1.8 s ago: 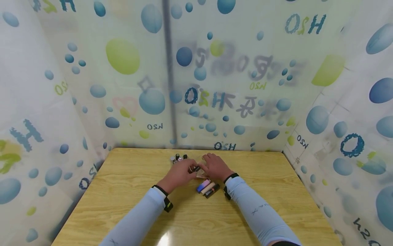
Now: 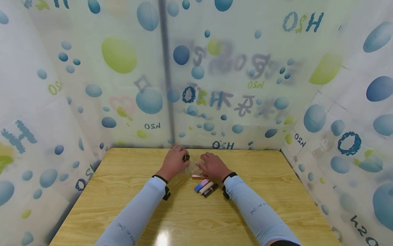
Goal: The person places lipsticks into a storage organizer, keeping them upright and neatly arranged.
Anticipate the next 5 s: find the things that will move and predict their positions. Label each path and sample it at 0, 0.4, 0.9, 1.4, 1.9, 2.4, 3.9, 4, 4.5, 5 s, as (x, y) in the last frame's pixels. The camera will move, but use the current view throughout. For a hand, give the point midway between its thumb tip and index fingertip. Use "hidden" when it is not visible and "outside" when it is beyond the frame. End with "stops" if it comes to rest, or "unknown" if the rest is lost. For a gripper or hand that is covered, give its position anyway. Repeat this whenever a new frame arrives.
pink and blue lipstick: (201, 185) (201, 185) (201, 185) (201, 185) (201, 185) (205, 182) (187, 159) (184, 155) (181, 159) (183, 159)
left hand: (185, 159) (184, 160) (185, 159) (187, 167) (197, 182) (203, 181) (185, 160) (182, 155) (179, 155) (180, 159)

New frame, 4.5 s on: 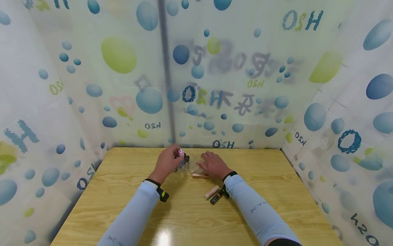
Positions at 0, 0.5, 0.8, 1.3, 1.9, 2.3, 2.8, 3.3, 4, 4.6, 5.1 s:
left hand: (179, 154) (181, 158) (181, 160) (180, 162) (179, 163) (179, 162) (176, 157) stops
right hand: (196, 160) (196, 160) (196, 160) (196, 160) (195, 160) (195, 160) (196, 160) (195, 160) (195, 160) (197, 157) (213, 172)

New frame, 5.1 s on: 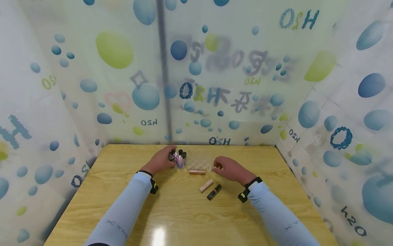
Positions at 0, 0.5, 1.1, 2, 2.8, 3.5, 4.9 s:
black rectangular lipstick: (214, 193) (215, 192) (214, 192) (203, 162) (190, 151) (188, 154) (188, 154)
right hand: (210, 169) (216, 188) (215, 189) (200, 158) (185, 148) (184, 153) (208, 179)

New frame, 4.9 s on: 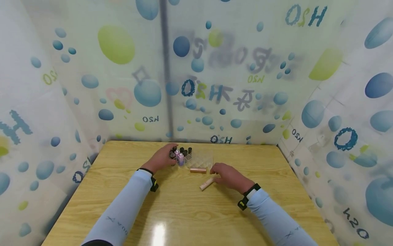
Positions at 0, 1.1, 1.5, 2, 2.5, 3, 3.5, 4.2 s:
beige lipstick tube: (208, 183) (206, 180) (204, 161) (196, 150) (194, 155) stops
right hand: (209, 178) (205, 176) (197, 159) (191, 148) (189, 152) (188, 154) (188, 155) (196, 154)

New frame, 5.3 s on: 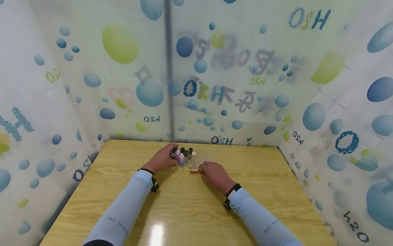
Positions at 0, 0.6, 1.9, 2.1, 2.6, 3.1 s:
rose gold lipstick: (198, 171) (197, 172) (191, 155) (189, 154) (189, 155) (187, 159)
right hand: (197, 173) (198, 175) (187, 150) (185, 150) (184, 152) (184, 158)

